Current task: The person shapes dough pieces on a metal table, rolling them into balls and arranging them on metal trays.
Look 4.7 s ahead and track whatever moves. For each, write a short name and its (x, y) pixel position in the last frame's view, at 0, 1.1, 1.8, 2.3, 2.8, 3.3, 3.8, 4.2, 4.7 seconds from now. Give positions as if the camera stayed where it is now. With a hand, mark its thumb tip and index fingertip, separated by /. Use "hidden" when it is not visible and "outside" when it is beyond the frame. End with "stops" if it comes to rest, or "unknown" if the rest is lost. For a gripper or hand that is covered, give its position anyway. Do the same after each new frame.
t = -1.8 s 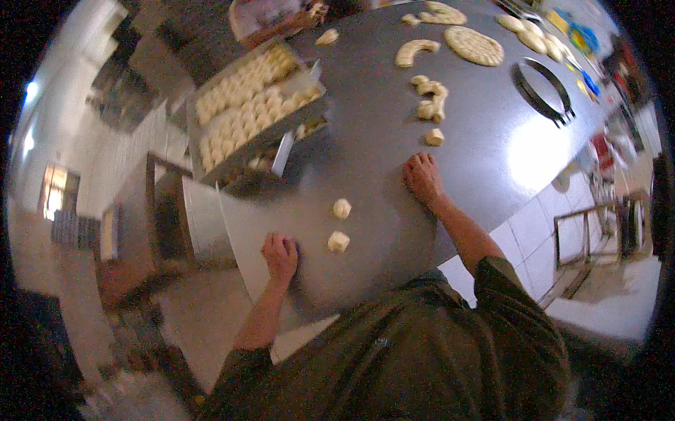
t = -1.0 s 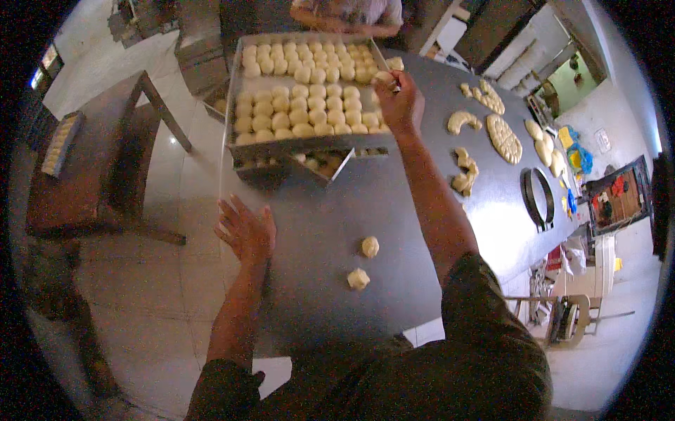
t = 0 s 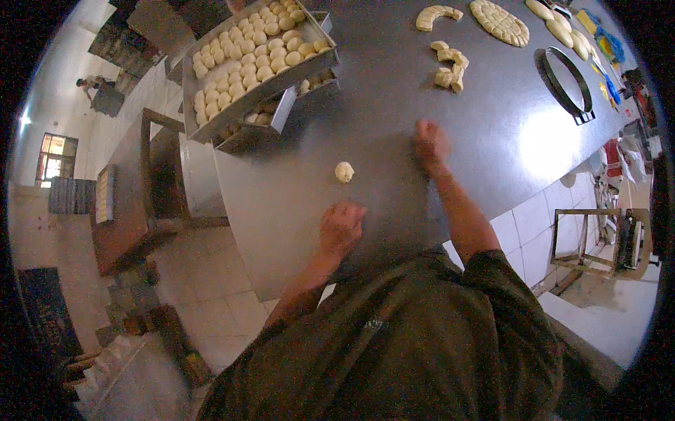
small dough piece: (426, 141) (418, 151) (414, 138) (428, 145) (310, 78) (328, 23) hidden hidden hidden
small dough lump: (344, 219) (291, 212) (290, 211) (282, 221) (279, 88) (313, 21) hidden hidden hidden
left hand: (353, 218)/(344, 214) (291, 228)/(287, 228) (292, 206)/(286, 205) (247, 185)/(229, 177) (262, 173)/(232, 176) (261, 173)/(230, 175) (252, 177)/(224, 176) (247, 179)/(220, 178) (337, 177)/(343, 174)
right hand: (418, 130)/(421, 136) (412, 157)/(417, 148) (406, 141)/(409, 134) (406, 146)/(408, 137) (282, 106)/(283, 89) (310, 28)/(320, 23) (441, 92)/(454, 87) (444, 71)/(453, 81) (388, 177)/(384, 166)

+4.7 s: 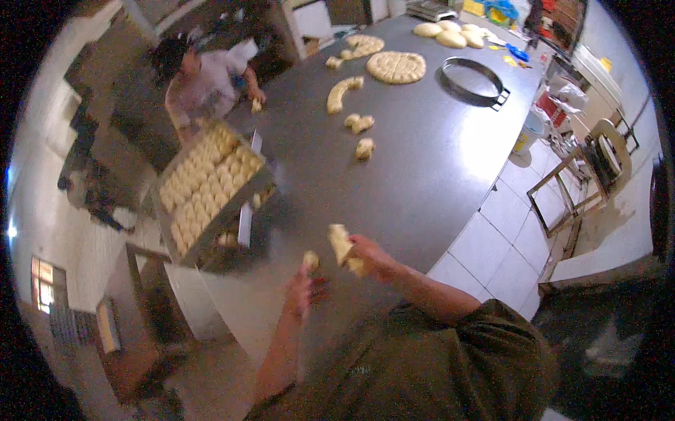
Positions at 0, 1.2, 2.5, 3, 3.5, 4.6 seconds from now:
small dough piece: (356, 265) (373, 260) (369, 227) (368, 227) (239, 203) hidden
round dough ball: (344, 249) (298, 361) (276, 321) (274, 320) (237, 213) hidden
squarish dough piece: (337, 234) (280, 285) stops
knobbly dough lump: (364, 148) (364, 148) (364, 148) (364, 148) (364, 148) (349, 176)
left hand: (305, 270)/(310, 265) (302, 349)/(292, 345) (272, 306)/(269, 307) (221, 289)/(210, 284) (241, 278)/(219, 288) (235, 288)/(213, 295)
right hand: (345, 253)/(340, 245) (356, 267)/(361, 254) (356, 224)/(358, 219) (347, 236)/(350, 226) (236, 219)/(232, 204) (343, 172)/(348, 162)

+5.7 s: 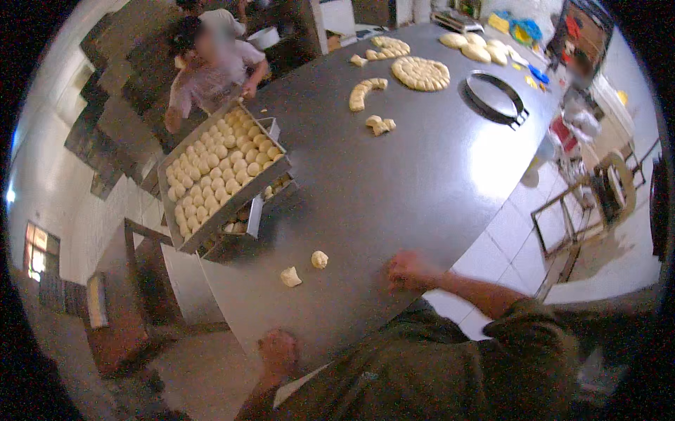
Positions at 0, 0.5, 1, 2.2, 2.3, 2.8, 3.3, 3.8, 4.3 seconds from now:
knobbly dough lump: (401, 273) (385, 209) (394, 232) (285, 303) (276, 313) (220, 147) hidden hidden hidden
round dough ball: (278, 348) (258, 298) (281, 317) (267, 315) (271, 317) (219, 147) hidden hidden hidden
small dough chunk: (384, 126) (384, 126) (384, 126) (384, 126) (384, 126) (383, 133) (383, 139) (382, 147) (329, 284)
left hand: (286, 323)/(276, 317) (261, 296)/(254, 293) (275, 305)/(269, 305) (235, 270)/(218, 272) (244, 264)/(225, 267) (245, 266)/(219, 269) (243, 273)/(219, 270) (242, 276)/(217, 276) (317, 283)/(316, 281)
right hand: (386, 275)/(387, 260) (375, 234)/(378, 219) (377, 236)/(381, 225) (287, 309)/(282, 295) (269, 324)/(262, 317) (219, 153)/(218, 145) (360, 104)/(371, 96) (376, 140)/(382, 142) (320, 280)/(326, 278)

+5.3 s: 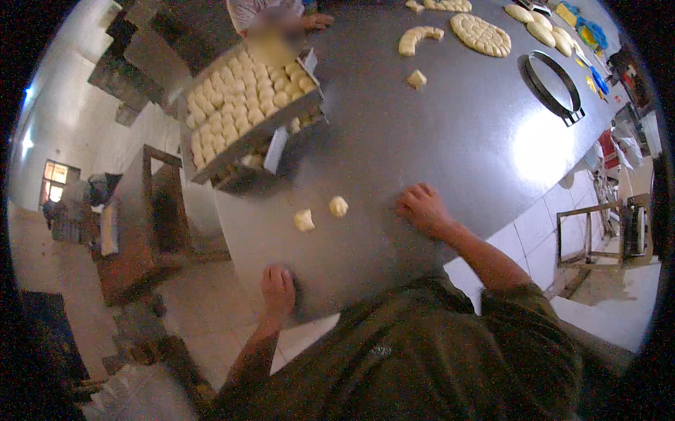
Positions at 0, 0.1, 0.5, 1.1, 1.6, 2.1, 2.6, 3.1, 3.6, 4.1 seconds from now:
small dough chunk: (416, 205) (432, 187) (424, 164) (440, 190) (296, 260) (181, 128) (192, 105) hidden hidden hidden
round dough ball: (281, 284) (261, 280) (253, 272) (265, 269) (282, 266) (215, 111) (217, 109) (217, 109) hidden hidden
left hand: (287, 273)/(282, 272) (262, 264)/(256, 264) (253, 258)/(248, 257) (245, 254)/(232, 245) (257, 212)/(235, 211) (260, 209)/(232, 210) (258, 209)/(230, 208) (261, 209)/(232, 209) (258, 210)/(230, 209) (255, 211)/(227, 209)
right hand: (403, 210)/(408, 199) (415, 184)/(418, 175) (412, 166)/(415, 156) (427, 184)/(430, 181) (278, 270)/(279, 261) (213, 100)/(212, 94) (228, 88)/(231, 82) (229, 82)/(227, 82) (265, 85)/(255, 85) (422, 102)/(441, 89)

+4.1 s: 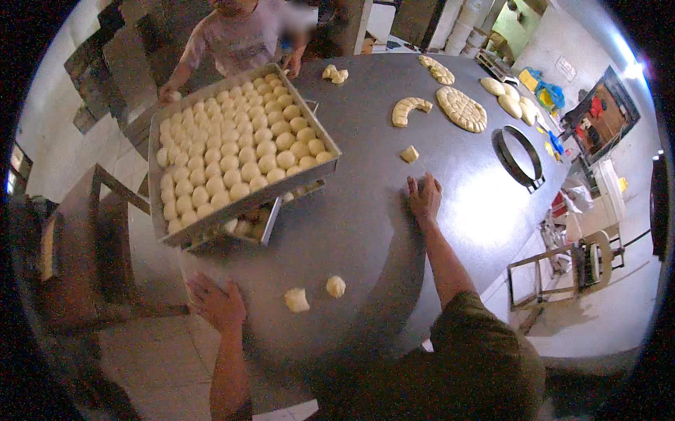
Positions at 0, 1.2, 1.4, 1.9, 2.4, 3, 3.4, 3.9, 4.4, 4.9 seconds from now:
squarish dough piece: (296, 300) (288, 360) (248, 324) (270, 344) (252, 326) (269, 336) (266, 324) (269, 320) (212, 186) (203, 202)
small dough cube: (409, 154) (380, 301) (401, 260) (398, 278) (421, 259) (426, 269) (435, 260) (296, 308) (255, 168) (218, 193)
left hand: (228, 278)/(195, 271) (296, 343)/(286, 331) (245, 322)/(235, 315) (269, 324)/(257, 313) (260, 311)/(253, 309) (281, 320)/(275, 315) (281, 313)/(274, 306) (228, 302)/(203, 296) (237, 301)/(202, 296) (267, 277)/(246, 256)
right hand: (410, 177)/(429, 166) (367, 305)/(375, 292) (390, 257)/(400, 250) (388, 282)/(395, 270) (422, 248)/(426, 239) (418, 259)/(419, 253) (428, 257)/(432, 255) (282, 329)/(281, 307) (202, 182)/(213, 165) (393, 206)/(409, 188)

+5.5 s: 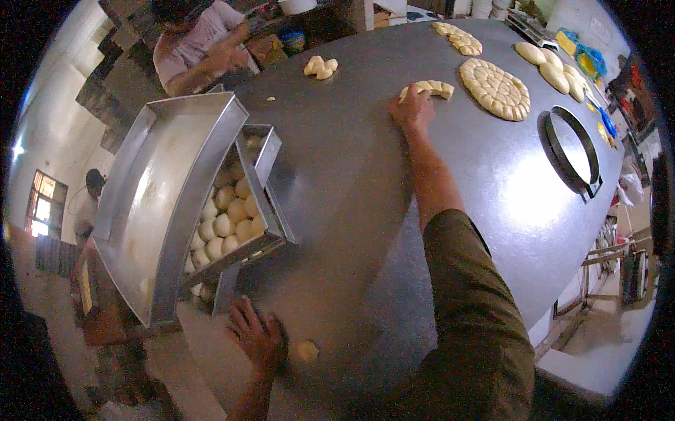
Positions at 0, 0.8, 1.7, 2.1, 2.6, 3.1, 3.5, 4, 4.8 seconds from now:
scored dough strip: (419, 89) (315, 376) (300, 374) stops
small dough piece: hidden (294, 372) (263, 371) (275, 372) (248, 387) (246, 341) (269, 353) (260, 359) (260, 359)
small dough piece: hidden (349, 367) (385, 350) (399, 319) (433, 323) (423, 274) (425, 287) (423, 308) (167, 278)
left hand: (269, 317)/(243, 299) (250, 347)/(252, 329) (252, 360)/(257, 363) (277, 371)/(266, 367) (252, 360)/(245, 358) (251, 343)/(246, 342) (269, 352)/(264, 349) (224, 329)/(200, 322) (223, 336)/(196, 326)
right hand: (396, 97)/(413, 86) (346, 385)/(346, 355) (363, 367)/(372, 354) (387, 333)/(393, 320) (413, 319)/(421, 308) (408, 267)/(419, 257) (411, 278)/(417, 274) (403, 311)/(404, 296) (139, 264)/(149, 240)

